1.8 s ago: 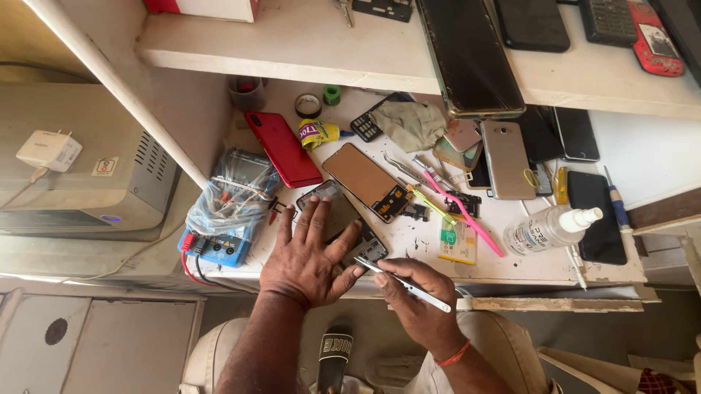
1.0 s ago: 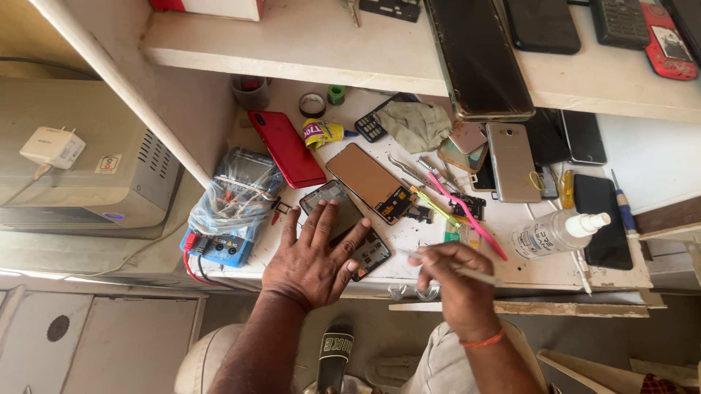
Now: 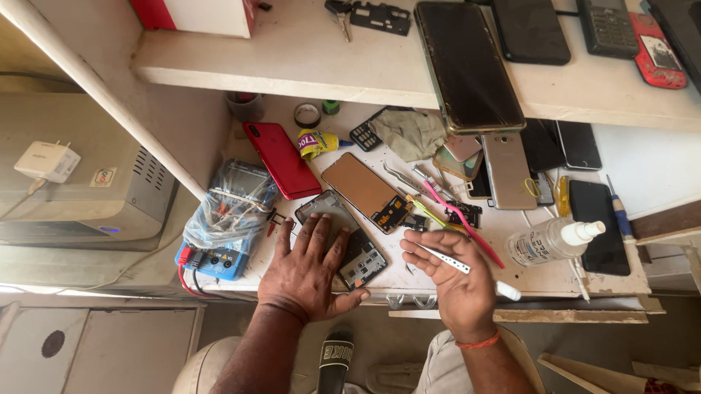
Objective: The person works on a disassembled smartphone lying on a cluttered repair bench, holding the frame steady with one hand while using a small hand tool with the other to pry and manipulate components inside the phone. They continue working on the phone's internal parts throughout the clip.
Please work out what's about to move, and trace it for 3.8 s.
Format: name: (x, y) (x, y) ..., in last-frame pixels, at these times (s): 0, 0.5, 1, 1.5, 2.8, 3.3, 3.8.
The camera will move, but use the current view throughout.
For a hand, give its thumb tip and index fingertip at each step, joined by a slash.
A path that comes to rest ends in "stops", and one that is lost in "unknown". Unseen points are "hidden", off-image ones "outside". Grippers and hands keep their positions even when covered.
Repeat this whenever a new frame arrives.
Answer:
silver metal tweezers: (440, 256) (459, 272) (456, 305) (466, 304) (493, 333) (501, 325) (492, 315)
left hand: (367, 296)/(341, 227) (367, 299)/(340, 230) (370, 339)/(340, 259) (372, 377)/(339, 292) (387, 391)/(353, 311) (389, 391)/(355, 311) (392, 384)/(357, 306)
right hand: (479, 246)/(429, 236) (472, 248)/(425, 254) (418, 293)/(417, 279) (431, 319)/(431, 304) (460, 331)/(445, 305) (476, 325)/(453, 313) (463, 328)/(444, 317)

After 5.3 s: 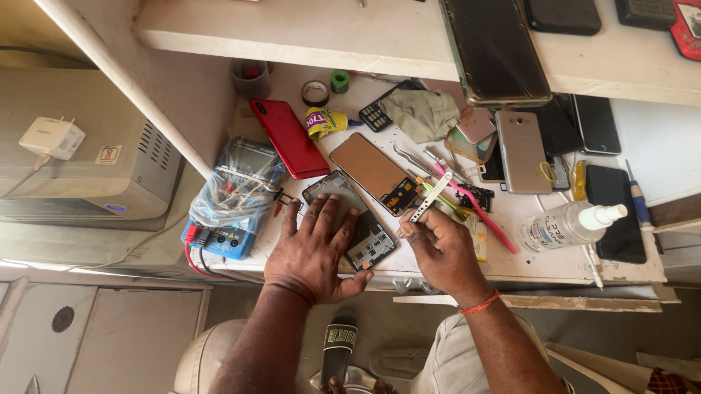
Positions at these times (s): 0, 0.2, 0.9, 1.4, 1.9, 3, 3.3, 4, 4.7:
silver metal tweezers: (425, 204) (416, 203) (410, 208) (403, 206) (404, 208) (435, 210) (432, 211) (429, 212) (439, 223)
left hand: (367, 274)/(349, 207) (367, 277)/(350, 210) (373, 291)/(350, 220) (371, 294)/(345, 219) (375, 292)/(350, 220) (391, 288)/(365, 220) stops
right hand: (406, 226)/(404, 223) (400, 225)/(400, 225) (397, 230)/(402, 232) (392, 230)/(398, 233) (393, 230)/(400, 236) (417, 233)/(419, 238) (417, 231)/(421, 238) (413, 232)/(418, 243) (425, 237)/(428, 249)

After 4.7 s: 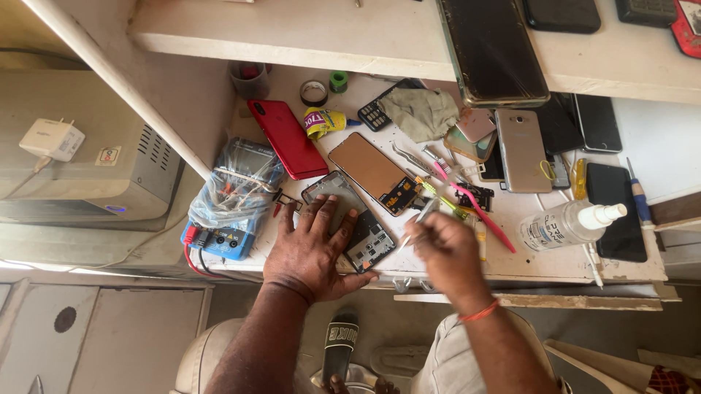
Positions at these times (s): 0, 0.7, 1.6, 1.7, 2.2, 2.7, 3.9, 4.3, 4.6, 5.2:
silver metal tweezers: (423, 214) (458, 198) (447, 207) (441, 205) (433, 208) (431, 208) (430, 207) stops
left hand: (374, 281)/(350, 211) (380, 278)/(356, 210) (382, 275)/(360, 209) (384, 276)/(361, 209) (385, 274)/(363, 209) (382, 277)/(360, 210) (377, 280)/(354, 210) (374, 279)/(351, 209) (378, 275)/(358, 207) (386, 272)/(366, 207)
right hand: (409, 229)/(411, 241) (437, 210)/(433, 213) (428, 224)/(424, 219) (427, 224)/(426, 217) (419, 225)/(420, 221) (415, 228)/(418, 222) (413, 223)/(415, 218) (406, 227)/(408, 223) (410, 220)/(411, 217) (412, 223)/(413, 221)

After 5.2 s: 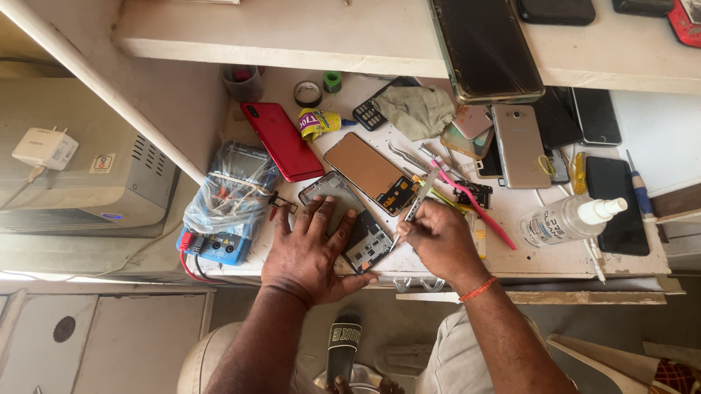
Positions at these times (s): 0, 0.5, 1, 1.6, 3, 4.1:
silver metal tweezers: (416, 205) (417, 204) (413, 205) (412, 206) (399, 215) (412, 207)
right hand: (401, 226)/(403, 224) (402, 226)/(404, 222) (398, 226)/(400, 225) (399, 227)/(399, 227) (386, 236)/(388, 233) (395, 229)/(396, 225)

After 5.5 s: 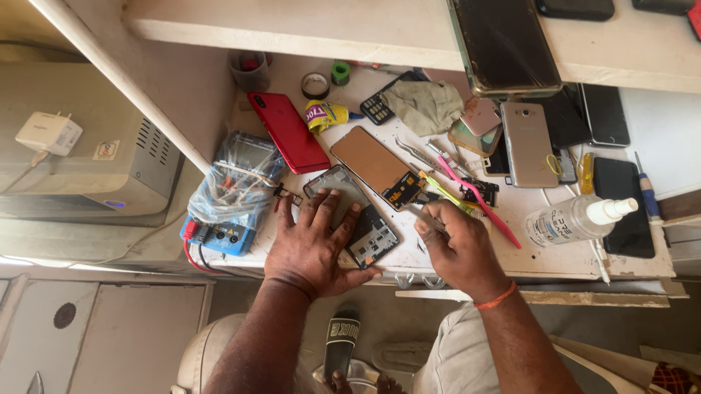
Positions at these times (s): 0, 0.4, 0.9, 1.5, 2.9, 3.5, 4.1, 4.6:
silver metal tweezers: (430, 221) (440, 230) (403, 253) (393, 256) (457, 225) (447, 218) (441, 218) (441, 216)
left hand: (377, 277)/(354, 206) (383, 278)/(359, 209) (388, 279)/(364, 209) (388, 281)/(364, 211) (388, 281)/(364, 212) (391, 278)/(368, 212) stops
right hand: (417, 225)/(424, 220) (424, 229)/(426, 220) (417, 257)/(405, 247) (416, 259)/(405, 251) (430, 238)/(425, 230) (425, 236)/(428, 228) (420, 238)/(424, 230) (420, 236)/(424, 228)

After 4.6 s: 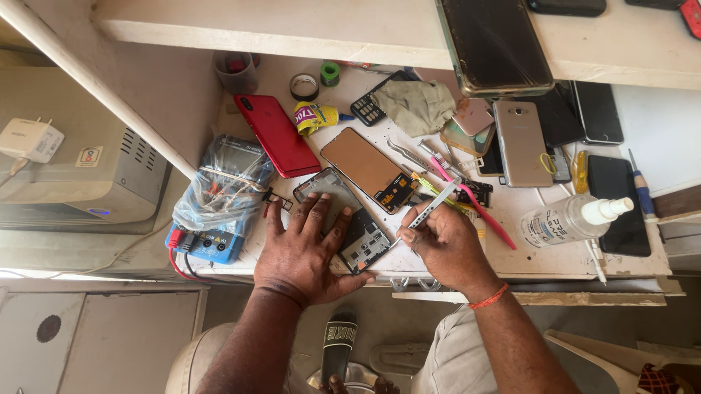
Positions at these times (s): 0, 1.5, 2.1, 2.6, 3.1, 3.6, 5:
silver metal tweezers: (425, 212) (423, 213) (421, 214) (414, 217) (416, 217) (420, 213) (392, 254)
right hand: (402, 235)/(407, 226) (401, 236)/(405, 228) (398, 237)/(402, 233) (393, 239)/(397, 232) (394, 238)/(399, 233) (398, 233)/(403, 228) (390, 255)/(385, 250)

